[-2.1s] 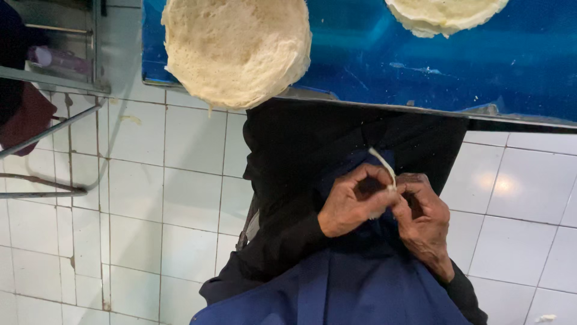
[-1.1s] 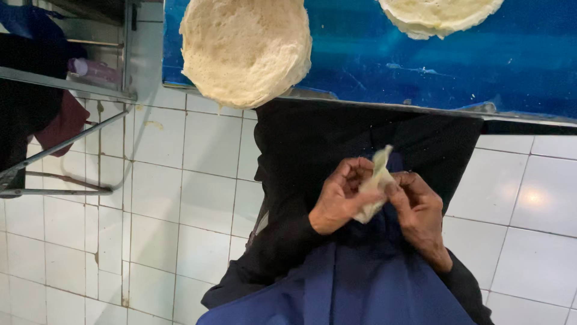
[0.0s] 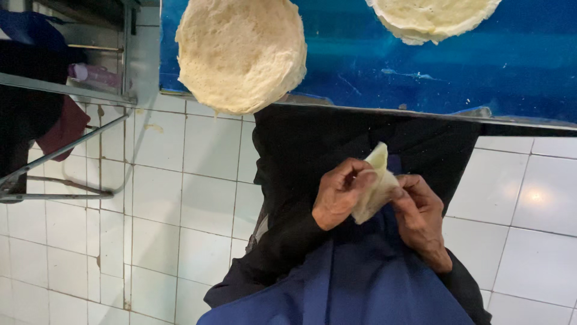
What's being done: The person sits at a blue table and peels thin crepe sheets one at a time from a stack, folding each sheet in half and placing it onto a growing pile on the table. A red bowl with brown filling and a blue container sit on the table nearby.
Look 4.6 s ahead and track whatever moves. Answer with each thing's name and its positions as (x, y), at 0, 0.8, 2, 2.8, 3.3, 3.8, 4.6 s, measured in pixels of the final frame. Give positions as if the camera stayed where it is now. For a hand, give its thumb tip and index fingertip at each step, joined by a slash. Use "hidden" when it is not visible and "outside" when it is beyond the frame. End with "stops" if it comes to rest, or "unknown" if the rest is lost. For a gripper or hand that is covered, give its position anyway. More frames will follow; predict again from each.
thin crepe sheet: (372, 186) (377, 183) (382, 179) (373, 178) (369, 188) (372, 191) (361, 180)
left hand: (372, 177)/(373, 173) (372, 178)/(374, 173) (382, 184)/(382, 174) (365, 179)/(364, 168) (369, 176)/(371, 169) (374, 185)/(378, 175) (361, 168)/(363, 165)
right hand: (397, 189)/(391, 184) (399, 182)/(394, 173) (405, 187)/(400, 176) (397, 182)/(393, 177) (397, 182)/(389, 172) (404, 183)/(398, 176) (382, 188)/(378, 173)

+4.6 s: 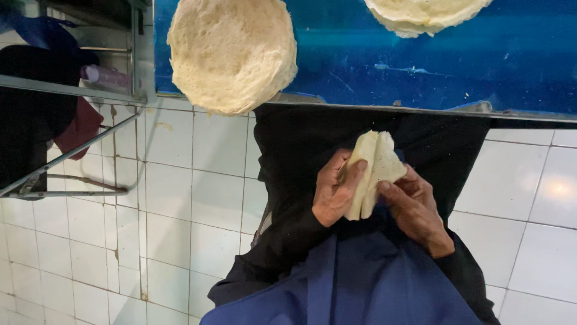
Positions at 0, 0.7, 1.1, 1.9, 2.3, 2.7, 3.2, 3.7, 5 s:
thin crepe sheet: (386, 168) (400, 188) (449, 195) (385, 174) (389, 171) (448, 206) outside outside outside
thin crepe sheet: (362, 177) (346, 182) (321, 172) (336, 176) (336, 179) (341, 172) (327, 167) stops
left hand: (362, 165)/(365, 161) (337, 165)/(341, 161) (316, 164)/(320, 161) (339, 180)/(340, 175) (336, 181)/(336, 178) (336, 177)/(338, 174) (326, 169)/(329, 168) (333, 168)/(334, 166) (328, 167)/(332, 166)
right hand: (384, 185)/(380, 169) (426, 185)/(420, 171) (470, 201)/(464, 186) (388, 210)/(391, 179) (405, 189)/(406, 182) (541, 191)/(511, 182) outside (413, 2)/outside outside

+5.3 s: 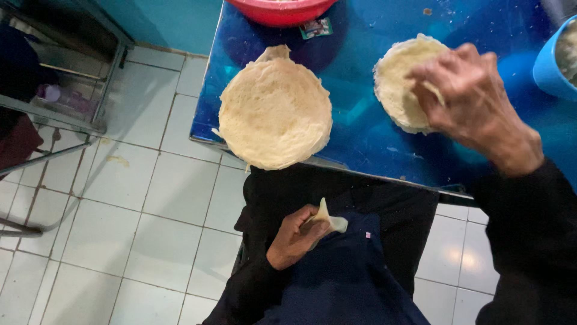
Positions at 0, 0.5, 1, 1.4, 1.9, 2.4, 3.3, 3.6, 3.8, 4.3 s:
thin crepe sheet: (410, 83) (432, 116) stops
thin crepe sheet: (328, 218) (336, 224) (366, 251) (366, 236) (370, 231) (373, 238) (379, 250) (402, 251) (396, 237) (391, 252)
left hand: (326, 226)/(328, 223) (336, 228)/(336, 227) (360, 246)/(374, 236) (358, 241)/(367, 224) (353, 270)/(373, 215) (374, 260)/(363, 200) (367, 226)/(365, 212) (401, 293)/(393, 254) (396, 261)/(398, 241) (379, 239)/(390, 246)
right hand: (419, 97)/(418, 80) (437, 127)/(442, 115) (383, 256)/(360, 237) (403, 233)/(419, 217) (359, 269)/(376, 247) (402, 258)/(396, 250) (411, 261)/(404, 261) (405, 263)/(401, 256) (422, 255)/(405, 242) (419, 249)/(426, 225)

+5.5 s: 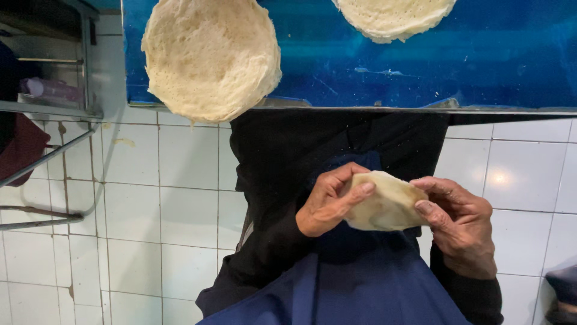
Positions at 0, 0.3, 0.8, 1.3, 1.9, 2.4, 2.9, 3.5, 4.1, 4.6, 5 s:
thin crepe sheet: (385, 202) (383, 198) (427, 143) outside outside outside outside stops
left hand: (371, 187)/(378, 182) (366, 184)/(375, 182) (394, 140)/(412, 121) outside outside (365, 5)/outside (373, 8)/(382, 1) (378, 59)/(394, 14) (221, 107)/(167, 77) (226, 108)/(173, 90) (235, 107)/(178, 88)
right hand: (420, 206)/(416, 187) (420, 203)/(421, 182) (473, 124)/(462, 112) outside outside outside outside (422, 19)/outside (253, 106)/(226, 83) (232, 107)/(216, 90) (240, 94)/(230, 85)

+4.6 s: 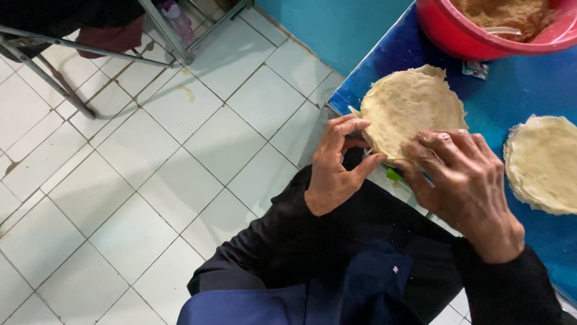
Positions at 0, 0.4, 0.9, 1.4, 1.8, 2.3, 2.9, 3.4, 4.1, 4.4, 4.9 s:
thick stack of crepe sheets: (413, 113) (413, 113) (413, 111) (414, 112) (443, 124) (463, 139) (456, 144) (459, 146) (432, 146) (412, 141) (400, 116)
thin bunch of crepe sheets: hidden hidden hidden hidden hidden hidden (472, 159) (477, 160) (464, 153) (455, 135) (532, 119)
left hand: (384, 155)/(367, 120) (386, 159)/(368, 121) (382, 156)/(362, 122) (394, 154)/(378, 121) (433, 177)/(413, 138) (441, 168)/(427, 130) (450, 169)/(434, 121) (446, 173)/(446, 140) (427, 159)/(420, 126) (414, 159)/(390, 100) (378, 105)/(365, 33)
right hand: (396, 160)/(402, 144) (403, 156)/(407, 147) (395, 155)/(401, 146) (417, 144)/(424, 144) (431, 174)/(451, 154) (469, 176)/(472, 167) (451, 175)/(474, 175) (475, 171)/(488, 164) (458, 176)/(472, 172) (466, 164)/(473, 158) outside

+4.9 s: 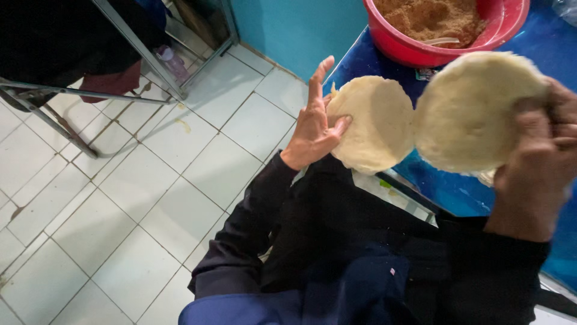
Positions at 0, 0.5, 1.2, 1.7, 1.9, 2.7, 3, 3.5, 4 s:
thin bunch of crepe sheets: (481, 112) (424, 206) (430, 288) (421, 272) (418, 260) (420, 252) (410, 260) (417, 254) (413, 267)
left hand: (350, 115)/(327, 54) (392, 217)/(414, 200) (403, 265)/(424, 252) (396, 253)/(404, 259) (397, 267)/(406, 267) (412, 290)/(410, 266) (406, 275)/(402, 258) (403, 272)/(401, 260) (393, 275)/(398, 264)
right hand: (528, 98)/(540, 69) (463, 239)/(472, 224) (461, 286)/(490, 263) (438, 269)/(468, 260) (398, 285)/(424, 265) (417, 285)/(422, 279) (415, 286)/(418, 281) (395, 284)/(406, 277) (400, 289)/(415, 281)

